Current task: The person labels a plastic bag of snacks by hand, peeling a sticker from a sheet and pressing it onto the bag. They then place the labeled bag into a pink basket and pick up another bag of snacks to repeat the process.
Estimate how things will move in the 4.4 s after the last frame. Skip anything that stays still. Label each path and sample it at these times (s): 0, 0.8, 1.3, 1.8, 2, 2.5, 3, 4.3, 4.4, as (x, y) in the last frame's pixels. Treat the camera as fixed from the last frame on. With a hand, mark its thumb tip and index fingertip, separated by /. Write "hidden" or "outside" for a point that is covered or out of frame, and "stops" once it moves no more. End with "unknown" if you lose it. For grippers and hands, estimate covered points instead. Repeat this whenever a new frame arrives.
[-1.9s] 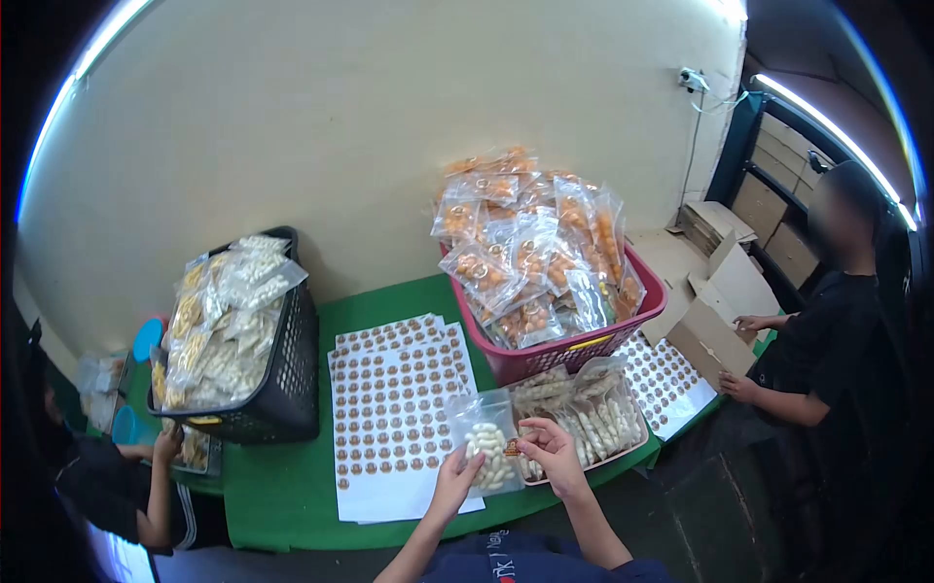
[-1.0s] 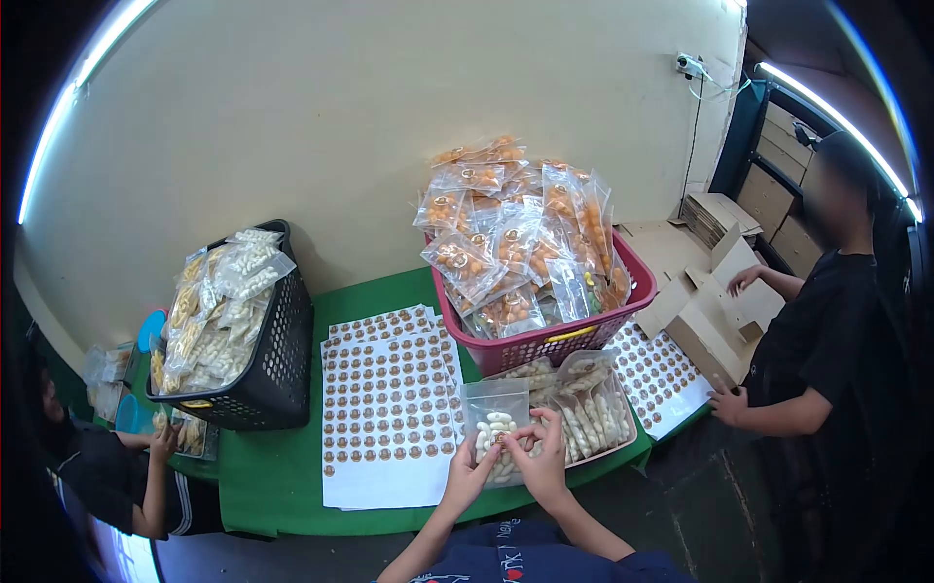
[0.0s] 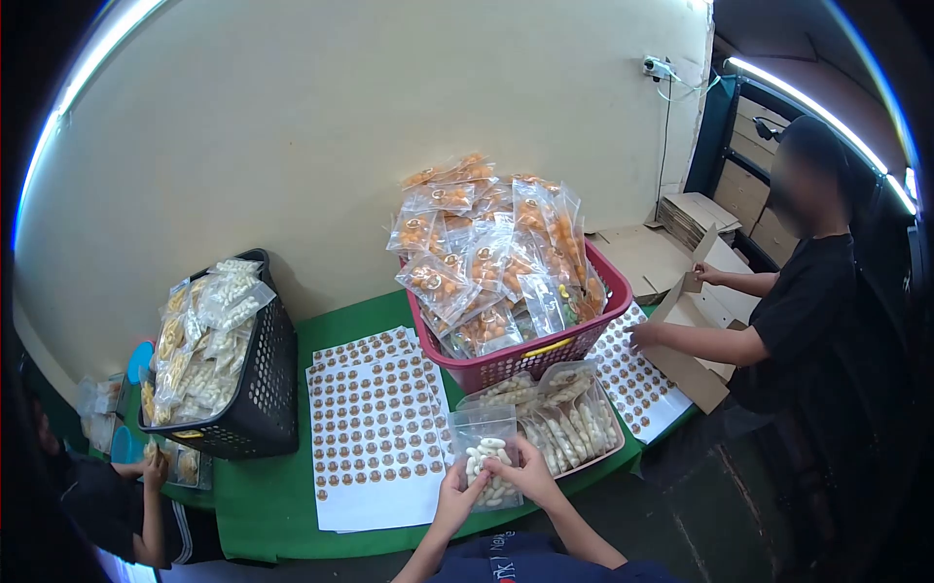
clear bag of white snacks: (487, 458) (487, 454) (478, 443) (479, 444) (471, 447) (433, 446) (403, 431) (378, 433) (377, 433)
round brown sticker: (487, 465) (487, 462) (480, 449) (482, 452) (474, 455) (437, 450) (405, 438) (380, 438) (380, 438)
left hand: (486, 473)/(481, 454) (484, 470)/(481, 453) (475, 457)/(472, 442) (474, 459)/(473, 447) (467, 453)/(466, 444) (430, 458)/(431, 447) (398, 440)/(400, 428) (377, 476)/(353, 423) (377, 476)/(351, 422)
right hand: (489, 459)/(493, 448) (487, 457)/(490, 448) (482, 456)/(485, 434) (490, 444)/(487, 439) (481, 446)/(479, 441) (432, 455)/(440, 439) (402, 443)/(416, 425) (376, 443)/(393, 434) (375, 443)/(394, 433)

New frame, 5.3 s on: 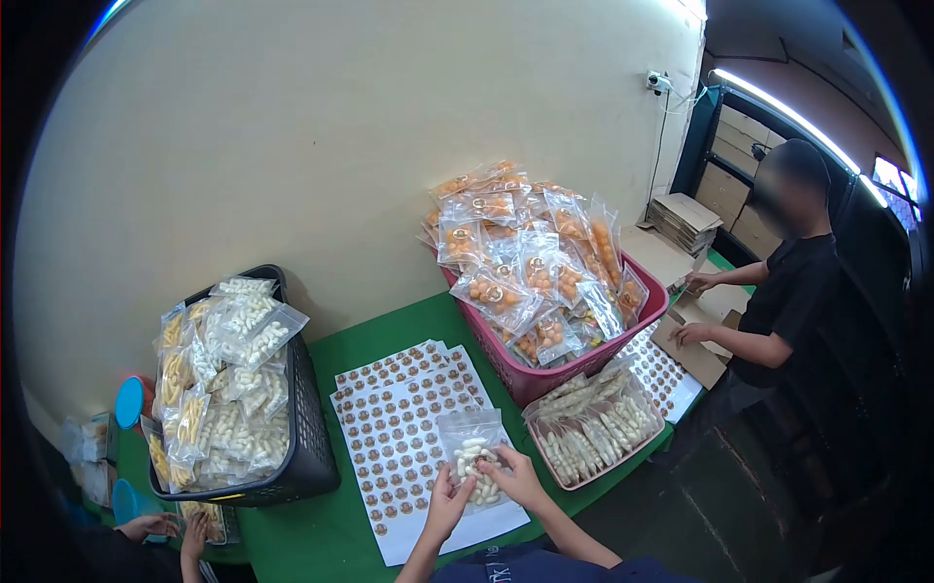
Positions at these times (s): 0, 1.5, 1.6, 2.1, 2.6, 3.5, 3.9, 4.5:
clear bag of white snacks: (474, 459) (453, 495) (451, 492) (438, 493) (426, 489) (467, 501) (408, 516) (464, 499)
round brown sticker: (480, 465) (452, 504) (450, 503) (433, 502) (420, 499) hidden hidden hidden
left hand: (475, 481)/(459, 459) (449, 476)/(451, 472) (447, 474)/(446, 471) (427, 466)/(422, 466) (402, 459)/(408, 466) (459, 487)/(461, 484) (394, 484)/(395, 487) (464, 522)/(451, 493)
right hand: (479, 466)/(482, 454) (459, 477)/(461, 471) (456, 474)/(459, 468) (459, 475)/(464, 471) (456, 478)/(462, 477) (465, 495)/(473, 486) (422, 526)/(433, 524) (468, 513)/(461, 506)

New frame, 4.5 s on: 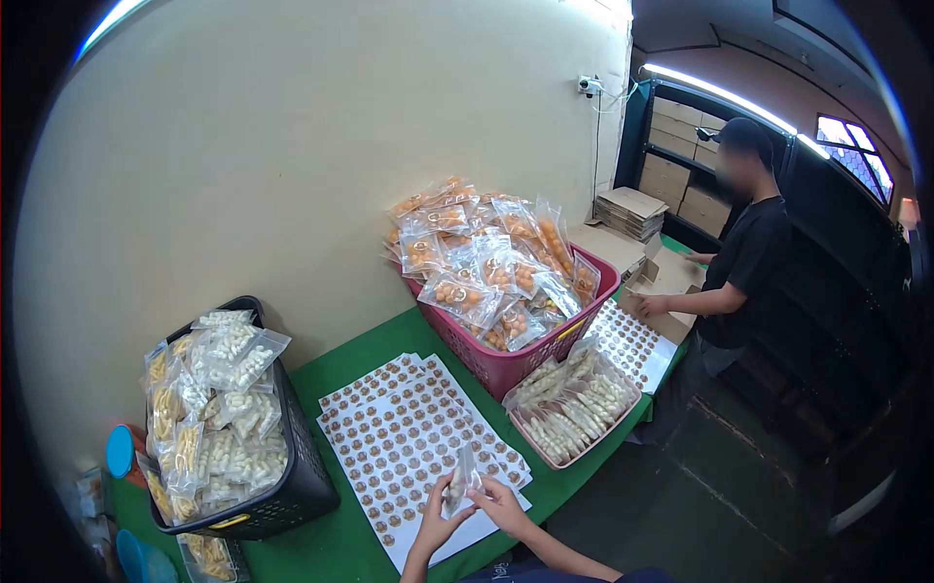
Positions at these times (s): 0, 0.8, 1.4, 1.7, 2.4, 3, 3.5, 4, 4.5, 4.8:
clear bag of white snacks: (463, 482) (488, 454) (559, 403) (557, 391) (575, 362) (574, 363) (579, 354) stops
round brown sticker: hidden (500, 455) (578, 400) (579, 386) hidden hidden hidden hidden hidden hidden
left hand: (467, 505)/(449, 479) (475, 445)/(488, 443) (566, 404)/(563, 406) (564, 403)/(552, 399) (563, 434)/(521, 426) (555, 438)/(521, 427) (550, 444)/(523, 439) (406, 490)/(399, 482) (282, 535)/(261, 525) (293, 514)/(258, 499)
right hand: (470, 495)/(461, 490) (522, 458)/(518, 451) (589, 400)/(572, 387) (592, 385)/(580, 374) (591, 349)/(582, 342) (593, 352)/(582, 346) (601, 355)/(600, 332) (523, 401)/(517, 403) (448, 457)/(443, 458) (380, 444)/(376, 445)

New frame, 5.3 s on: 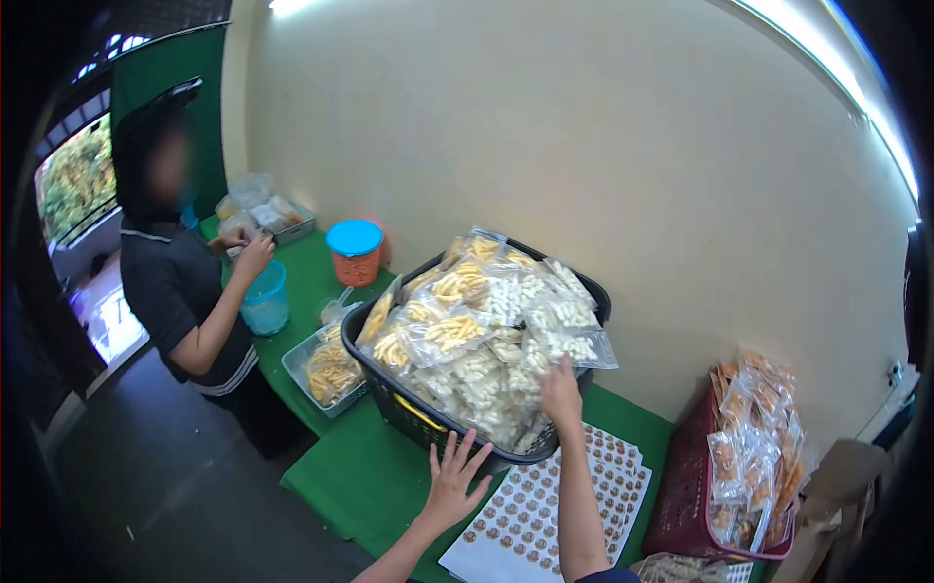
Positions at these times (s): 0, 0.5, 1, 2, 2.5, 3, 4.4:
clear bag of white snacks: (574, 347) (571, 435) (521, 564) (518, 522) (525, 534) (498, 511) (488, 511)
left hand: (490, 479)/(491, 446) (491, 488)/(485, 451) (514, 558)/(520, 564) (512, 541)/(517, 528) (524, 549)/(524, 538) (500, 524)/(499, 519) (490, 523)/(489, 516)
right hand: (546, 376)/(548, 369) (596, 478)/(587, 468) (545, 579)/outside (528, 555)/(527, 553) (526, 563)/(522, 560) (569, 571)/(580, 567) (468, 539)/(481, 528)

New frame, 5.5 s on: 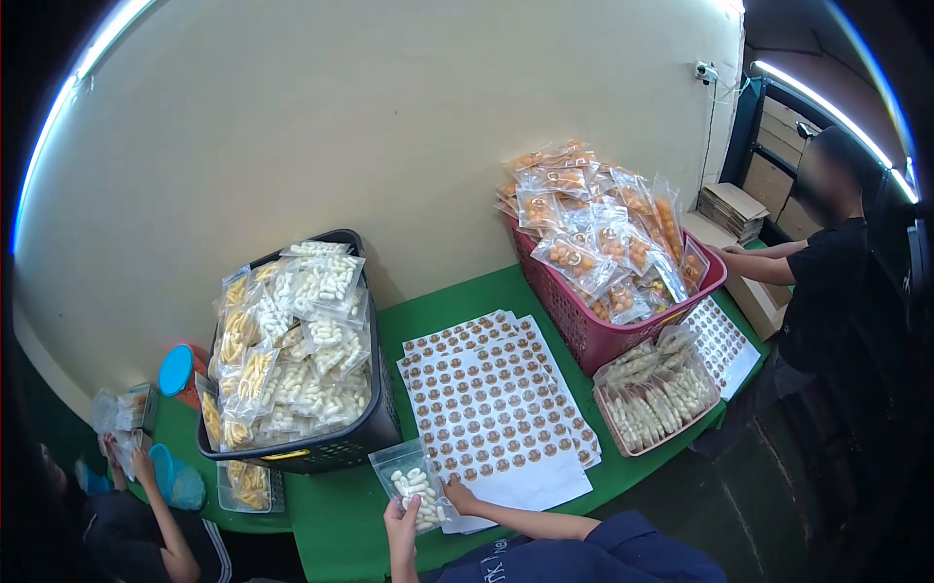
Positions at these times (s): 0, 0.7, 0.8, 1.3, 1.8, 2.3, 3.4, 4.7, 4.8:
clear bag of white snacks: (413, 488) (478, 468) (489, 466) (511, 462) (586, 424) (624, 410) (655, 401) (614, 408) (614, 412)
round brown sticker: (454, 480) (520, 464) (516, 467) (520, 467) (592, 431) (627, 418) (657, 410) (619, 415) (619, 419)
left hand: (415, 497)/(415, 491) (477, 477)/(473, 463) (489, 477)/(486, 465) (498, 469)/(503, 459) (594, 443)/(579, 421) (633, 428)/(617, 410) (654, 411)/(646, 401) (622, 421)/(611, 417) (624, 430)/(611, 427)
right hand: (441, 497)/(442, 494) (532, 463)/(528, 456) (527, 468)/(523, 461) (527, 468)/(529, 456) (597, 425)/(600, 410) (642, 408)/(648, 377) (664, 402)/(654, 395) (631, 410)/(629, 400) (634, 414)/(628, 409)

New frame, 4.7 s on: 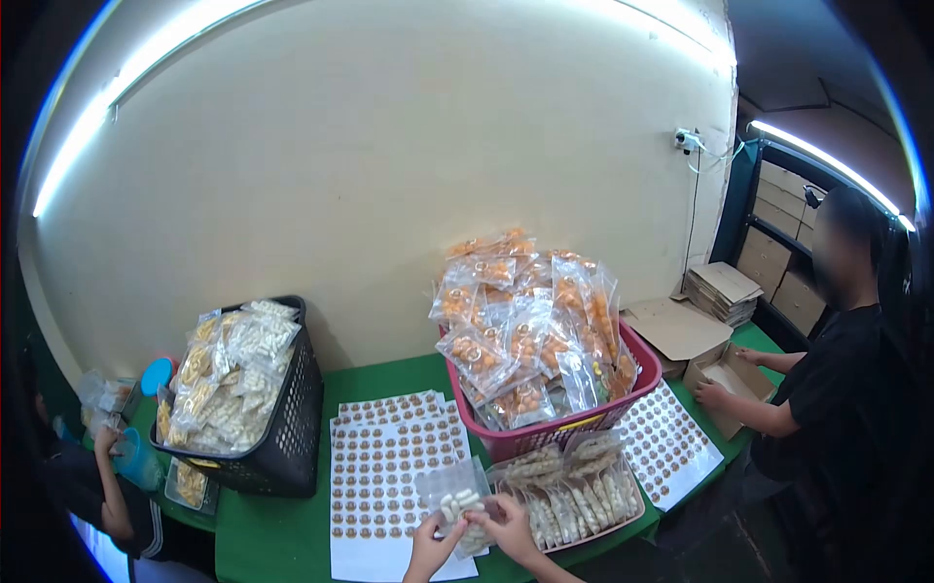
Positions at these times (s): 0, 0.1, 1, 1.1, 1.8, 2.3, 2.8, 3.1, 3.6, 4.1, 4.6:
clear bag of white snacks: (458, 509) (456, 512) (456, 520) (451, 520) (452, 515) (470, 518) (491, 537) (474, 544) (397, 535) (346, 529) (321, 529)
round brown sticker: (463, 516) (460, 520) (460, 528) (455, 528) (456, 524) (475, 528) (493, 546) (476, 555) (399, 546) (344, 536) (320, 534)
left hand: (462, 523)/(458, 515) (464, 532)/(457, 525) (455, 531)/(457, 530) (451, 530)/(453, 528) (445, 525)/(453, 528) (462, 528)/(467, 527) (479, 530)/(479, 523) (469, 528)/(467, 529) (388, 517)/(390, 515) (335, 512)/(333, 509) (306, 506)/(313, 505)
right hand: (473, 516)/(478, 505) (472, 520)/(473, 513) (468, 522)/(466, 523) (462, 524)/(461, 522) (459, 534)/(461, 517) (484, 537)/(483, 528) (497, 539)/(496, 533) (488, 531)/(484, 525) (398, 517)/(397, 512) (357, 515)/(358, 511) (337, 512)/(334, 508)

